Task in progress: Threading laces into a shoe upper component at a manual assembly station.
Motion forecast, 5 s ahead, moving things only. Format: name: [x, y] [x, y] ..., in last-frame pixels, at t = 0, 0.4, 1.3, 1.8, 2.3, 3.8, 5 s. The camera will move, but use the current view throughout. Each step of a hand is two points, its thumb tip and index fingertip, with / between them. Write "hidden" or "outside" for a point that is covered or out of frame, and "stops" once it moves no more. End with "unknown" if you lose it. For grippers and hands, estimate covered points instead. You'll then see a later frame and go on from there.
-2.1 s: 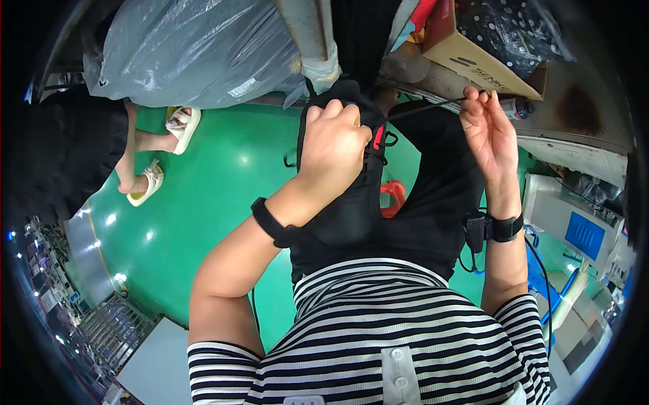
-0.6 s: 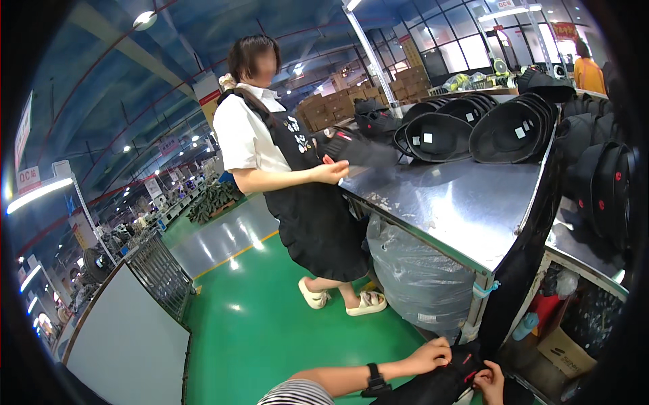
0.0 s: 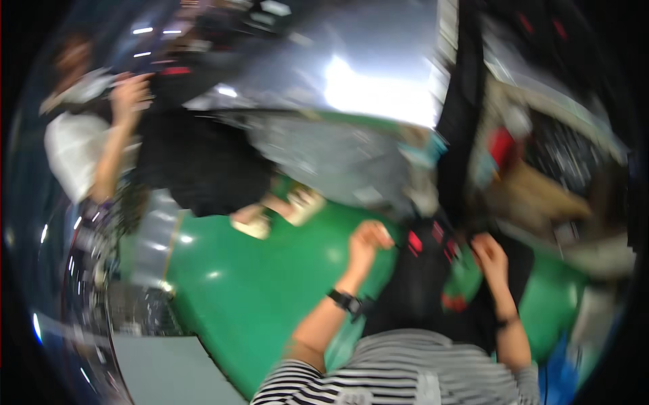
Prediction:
black shoe upper with red tabs: outside outside outside outside outside outside [477, 300]
black shoelace: [426, 258] [428, 265] [443, 250] [439, 250] [428, 246] hidden hidden
left hand: [380, 233]/[383, 229] [406, 240]/[407, 238] [429, 242]/[428, 239] [425, 245]/[426, 236] [420, 245]/[422, 237] outside [448, 310]/[463, 228]
right hand: [475, 245]/[474, 242] [459, 254]/[460, 253] [460, 249]/[463, 244] [449, 243]/[453, 243] [429, 243]/[428, 237] [554, 228]/[556, 218] [530, 260]/[524, 233]

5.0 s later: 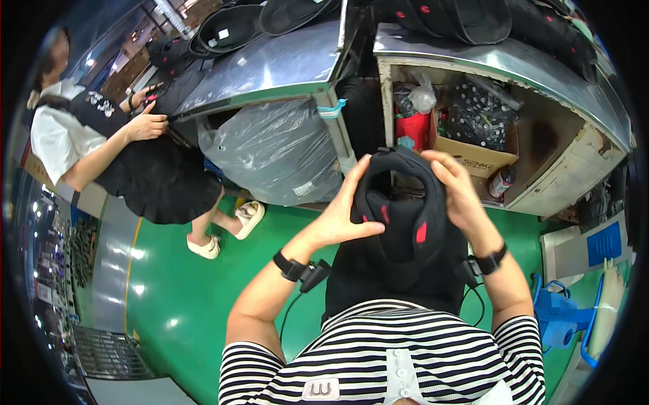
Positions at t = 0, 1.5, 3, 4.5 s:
black shoe upper with red tabs: [401, 208] [364, 224] [359, 215] [360, 226]
black shoelace: hidden [389, 155] hidden [413, 295]
left hand: [382, 231]/[367, 158] [355, 207]/[354, 196] [273, 225]/[273, 222] [343, 243]/[339, 245]
right hand: [433, 164]/[424, 154] [389, 126]/[389, 124] [474, 185]/[470, 184] [401, 242]/[397, 241]

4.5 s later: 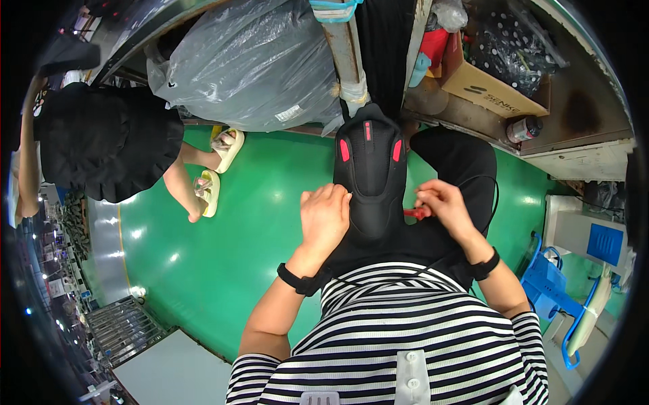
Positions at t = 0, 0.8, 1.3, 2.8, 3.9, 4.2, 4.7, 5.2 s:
black shoelace: [431, 268] [411, 274] [410, 274] [412, 267] [496, 173] [369, 185] [319, 196] [320, 208]
left hand: [347, 194]/[342, 197] [358, 194]/[351, 194] [349, 193]/[359, 180] [357, 170]/[350, 147] [404, 236]/[404, 200] [249, 172]/[256, 161] [169, 202]/[173, 194] [146, 245]/[147, 245]
right hand: [420, 195]/[415, 191] [396, 192]/[403, 192] [398, 197]/[383, 183] [390, 175]/[389, 182] unknown

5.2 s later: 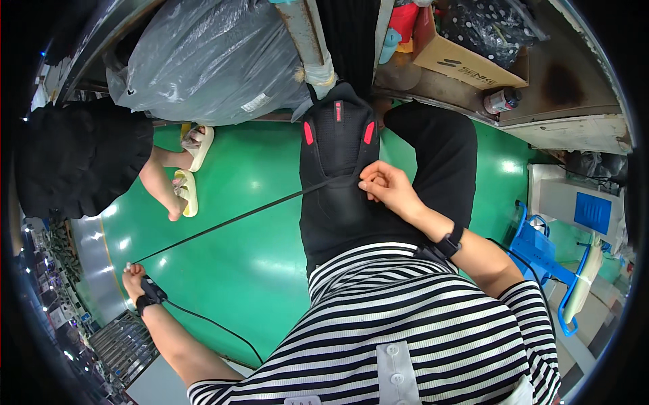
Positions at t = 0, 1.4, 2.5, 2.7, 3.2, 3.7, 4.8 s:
black shoelace: [299, 193] [346, 174] [334, 161] [354, 147] [329, 174] [346, 169] [343, 169]
left hand: [134, 251]/[135, 252] [319, 164]/[317, 167] [326, 135]/[329, 131] [356, 167]/[353, 140] [175, 194]/[179, 189] [304, 158]/[303, 157] [315, 155]/[316, 142]
right hand: [366, 179]/[368, 173] [376, 168]/[377, 157] [340, 155]/[340, 165] [374, 138]/[366, 140] [514, 139]/[508, 135] [379, 153]/[381, 155] [377, 159]/[378, 148]

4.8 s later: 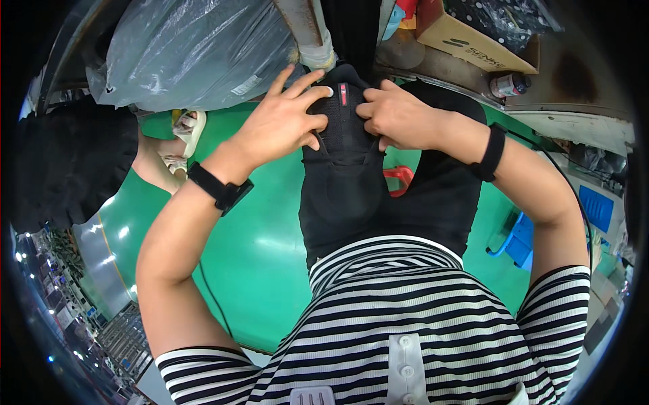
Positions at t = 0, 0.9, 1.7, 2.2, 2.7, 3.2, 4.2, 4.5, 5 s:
black shoe upper with red tabs: [345, 147] [362, 144] [358, 143] [360, 145] [364, 150] [361, 149] [352, 150] [348, 150] [349, 145]
black shoelace: [345, 159] [344, 145] [357, 154] [358, 149] [368, 148] [366, 148] [348, 139] stops
left hand: [314, 144]/[315, 130] [328, 127]/[323, 121] [346, 136]/[337, 125] [341, 135]/[344, 129] [354, 140]/[359, 123] [341, 132]/[344, 120] [344, 98]/[340, 96] [337, 138]/[332, 131] [343, 142]/[337, 135]
right hand: [381, 148]/[382, 135] [351, 204]/[362, 193] [365, 173]/[354, 173] [369, 151]/[367, 151] [381, 145]/[379, 144] [386, 147]/[384, 147] [366, 127]/[367, 125] [357, 121]/[361, 109] [358, 125]/[361, 111]

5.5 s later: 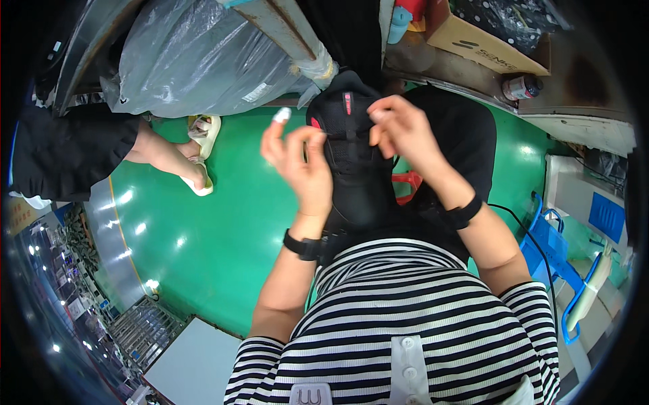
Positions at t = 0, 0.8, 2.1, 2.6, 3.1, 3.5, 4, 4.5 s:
black shoelace: [352, 150] [350, 152] [346, 161] [366, 147] [341, 150] [336, 142] [406, 130] [402, 139]
left hand: [321, 133]/[318, 131] [244, 147]/[245, 139] [314, 135]/[318, 126] [333, 136]/[327, 132] [321, 129]/[318, 124] [331, 105]/[331, 111] [370, 134]/[373, 128] [360, 132]/[361, 130]
right hand: [381, 112]/[377, 110] [430, 121]/[425, 119] [390, 133]/[390, 133] [389, 140]/[396, 125] [345, 123]/[342, 116] [334, 122]/[332, 115] [498, 93]/[487, 89] [416, 127]/[411, 128]

